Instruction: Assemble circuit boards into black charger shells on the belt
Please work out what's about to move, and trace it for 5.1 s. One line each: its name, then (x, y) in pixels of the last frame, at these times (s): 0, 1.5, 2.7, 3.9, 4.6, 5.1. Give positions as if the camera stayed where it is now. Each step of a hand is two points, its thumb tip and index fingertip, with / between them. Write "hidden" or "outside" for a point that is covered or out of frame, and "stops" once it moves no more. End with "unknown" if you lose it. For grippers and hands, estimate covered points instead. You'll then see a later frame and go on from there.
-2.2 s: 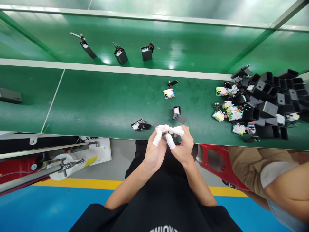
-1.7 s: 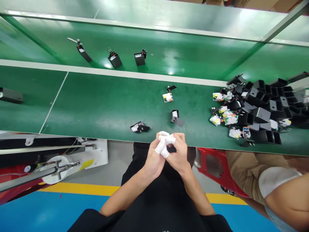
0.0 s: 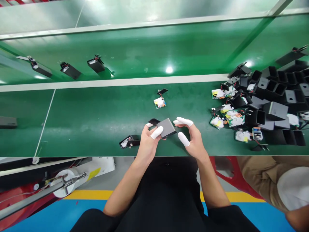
black charger shell with board and cap: (166, 128) (169, 146) (160, 130) (168, 140) stops
left hand: (164, 126)/(157, 123) (166, 152)/(164, 138) (162, 137)/(158, 129) (171, 143)/(165, 140) (168, 144)/(167, 140) (170, 146)/(167, 138)
right hand: (178, 132)/(177, 119) (176, 152)/(180, 144) (173, 142)/(166, 134) (166, 144)/(162, 135) (173, 147)/(169, 143) (171, 146)/(165, 140)

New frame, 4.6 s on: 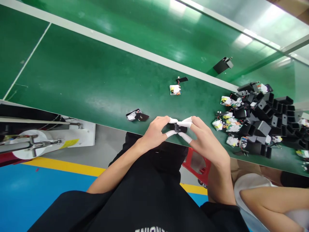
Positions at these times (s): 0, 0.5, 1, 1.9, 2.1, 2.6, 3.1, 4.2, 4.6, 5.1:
black charger shell with board and cap: (180, 128) (179, 127) (177, 127) (170, 118) (170, 117) (171, 118) (170, 116) (171, 117) (168, 118) (171, 119)
left hand: (174, 130)/(174, 126) (176, 132)/(176, 124) (174, 128)/(176, 121) (169, 122)/(170, 120) (169, 117)/(167, 115) (167, 123)/(171, 123) (168, 121)/(170, 119) (170, 120)/(169, 113) (171, 122)/(166, 114) (169, 123)/(168, 121)
right hand: (181, 133)/(178, 129) (180, 132)/(176, 125) (177, 131)/(178, 124) (165, 128)/(170, 122) (171, 127)/(174, 122) (175, 129)/(175, 127) (192, 132)/(192, 131) (179, 126)/(181, 114) (174, 119)/(171, 113) (174, 120)/(171, 115)

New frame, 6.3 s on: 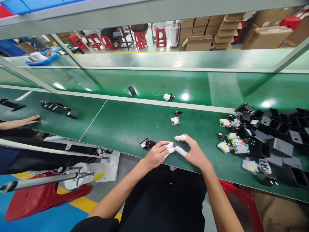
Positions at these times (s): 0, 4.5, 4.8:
black charger shell with board and cap: (171, 148) (174, 137) (175, 130)
white circuit board with black cap: (265, 166) hidden (199, 129)
left hand: (168, 152)/(171, 154) (176, 142)/(175, 139) (175, 138)/(173, 135)

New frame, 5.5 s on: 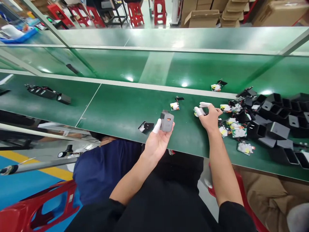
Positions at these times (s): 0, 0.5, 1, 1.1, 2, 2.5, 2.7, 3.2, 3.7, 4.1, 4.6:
black charger shell with board and cap: (167, 122) (167, 123) (168, 119) (167, 119) (162, 126) (164, 128) (161, 129) (161, 138) (147, 114) (104, 89) (71, 96)
left hand: (159, 119)/(163, 118) (159, 121)/(163, 119) (172, 123)/(168, 116) (172, 123)/(167, 115) (156, 126)/(163, 121) (159, 125)/(160, 122) (158, 127)/(156, 122) (161, 142)/(153, 131) (141, 119)/(136, 115) (102, 90)/(98, 89) (109, 94)/(104, 92)
right hand: (196, 108)/(199, 105) (198, 108)/(200, 105) (196, 108)/(199, 105) (196, 108)/(199, 105) (198, 109)/(199, 105) (188, 113)/(188, 110) (172, 132)/(173, 124) (165, 132)/(165, 125) (157, 127)/(157, 117) (167, 128)/(169, 124) (165, 129)/(166, 122)

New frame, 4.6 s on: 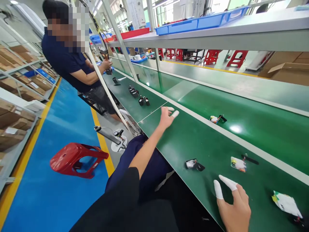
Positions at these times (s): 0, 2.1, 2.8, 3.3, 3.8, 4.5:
white circuit board with black cap: (214, 120) (240, 226) outside outside outside outside
left hand: (177, 114)/(174, 111) (233, 218)/(228, 199) (241, 221)/(240, 208) (244, 230)/(242, 216) (267, 223)/(251, 211) unknown

